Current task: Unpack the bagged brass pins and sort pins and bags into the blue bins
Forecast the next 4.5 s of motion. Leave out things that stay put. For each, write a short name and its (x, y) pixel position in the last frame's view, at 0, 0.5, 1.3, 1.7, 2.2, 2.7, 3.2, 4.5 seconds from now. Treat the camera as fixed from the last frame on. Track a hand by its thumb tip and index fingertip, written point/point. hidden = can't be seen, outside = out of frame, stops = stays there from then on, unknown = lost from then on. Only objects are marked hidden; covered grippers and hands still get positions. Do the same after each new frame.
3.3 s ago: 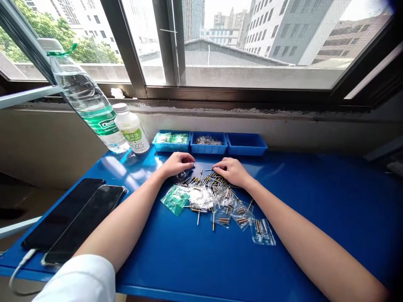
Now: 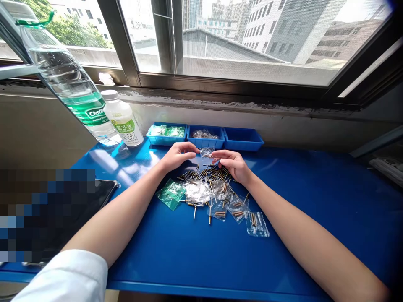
small clear plastic bag: (206, 154) (205, 134) hidden hidden hidden hidden hidden hidden
brass pin with silver tip: hidden hidden (209, 165) (209, 165) (209, 165) (208, 165) (221, 148) hidden
left hand: (197, 154)/(199, 153) (199, 145)/(196, 131) (195, 150)/(199, 137) (190, 148)/(193, 134) (199, 150)/(203, 136) (188, 155)/(188, 155) (190, 153)/(193, 145) (178, 162)/(186, 160)
right hand: (220, 162)/(212, 153) (223, 155)/(220, 145) (218, 158)/(215, 154) (219, 161)/(213, 161) (217, 160)/(213, 161) (213, 165)/(211, 165) (226, 147)/(225, 152) (226, 157)/(226, 162)

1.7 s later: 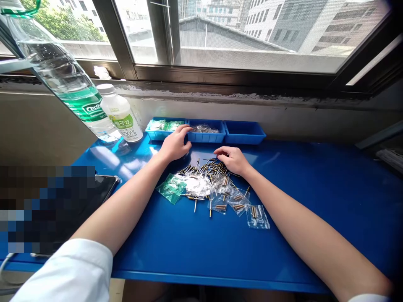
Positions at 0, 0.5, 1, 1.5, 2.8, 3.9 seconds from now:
brass pin with silver tip: (209, 159) (209, 159) (209, 160) (221, 142) hidden hidden
left hand: (190, 142)/(193, 128) (199, 144)/(203, 130) (188, 149)/(188, 150) (190, 148)/(193, 139) (178, 157)/(186, 155) (189, 149)/(194, 148)
right hand: (219, 155)/(213, 155) (218, 154)/(213, 155) (213, 159)/(211, 160) (226, 141)/(225, 146) (226, 151)/(227, 156) (221, 151)/(223, 156)

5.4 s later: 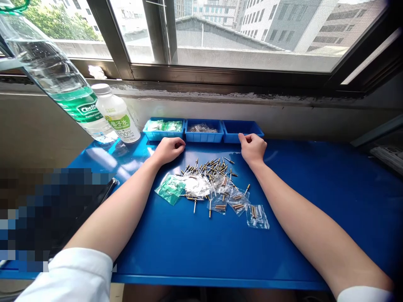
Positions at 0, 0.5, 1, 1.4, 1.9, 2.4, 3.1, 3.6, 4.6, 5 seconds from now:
brass pin with silver tip: hidden hidden hidden hidden hidden (224, 147) (232, 140) (238, 134) hidden hidden
right hand: (240, 133)/(241, 141) (229, 150)/(228, 152) (228, 158)/(228, 160) (225, 155)/(226, 157) (227, 153)/(232, 155) (225, 146)/(223, 147) (232, 139)/(231, 141) (241, 135)/(239, 133) (228, 149)/(224, 147) (228, 159)/(220, 159)

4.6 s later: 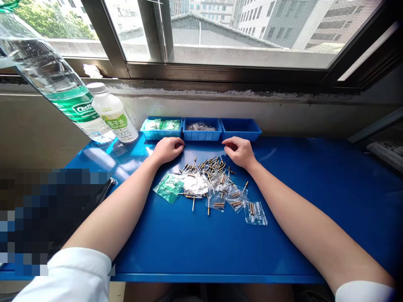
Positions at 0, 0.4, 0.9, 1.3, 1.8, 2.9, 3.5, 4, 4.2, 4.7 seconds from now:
brass pin with silver tip: hidden hidden (218, 158) (219, 148) (234, 131) hidden hidden hidden hidden hidden
right hand: (226, 147)/(222, 145) (227, 157)/(219, 157) (220, 158)/(220, 159) (221, 150)/(222, 151) (236, 138)/(237, 135) (235, 136)/(235, 129) (218, 155)/(214, 152) (211, 155)/(207, 154) (212, 156)/(211, 159) (214, 153)/(213, 153)

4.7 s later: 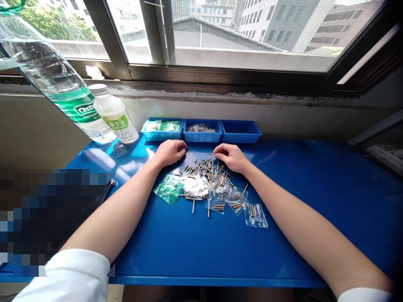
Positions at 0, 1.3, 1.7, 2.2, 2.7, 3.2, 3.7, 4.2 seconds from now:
brass pin with silver tip: (212, 154) (237, 132) hidden hidden hidden hidden hidden hidden
brass pin with silver tip: hidden hidden hidden (208, 160) (210, 153) (227, 135) (236, 134) hidden
left hand: (185, 150)/(187, 150) (192, 153)/(194, 153) stops
right hand: (214, 154)/(214, 154) (239, 133)/(242, 135) (223, 146)/(221, 144) (211, 158)/(210, 159) (214, 153)/(215, 157) (230, 131)/(230, 144) (240, 127)/(237, 137) (229, 132)/(228, 142)

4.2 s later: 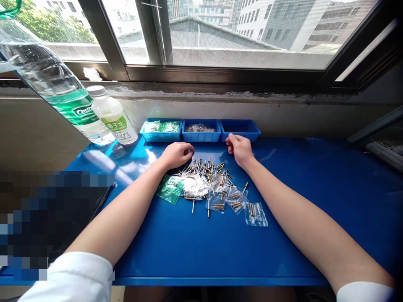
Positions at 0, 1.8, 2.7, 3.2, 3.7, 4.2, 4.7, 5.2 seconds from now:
brass pin with silver tip: hidden hidden hidden hidden hidden (219, 161) (238, 128) (240, 129)

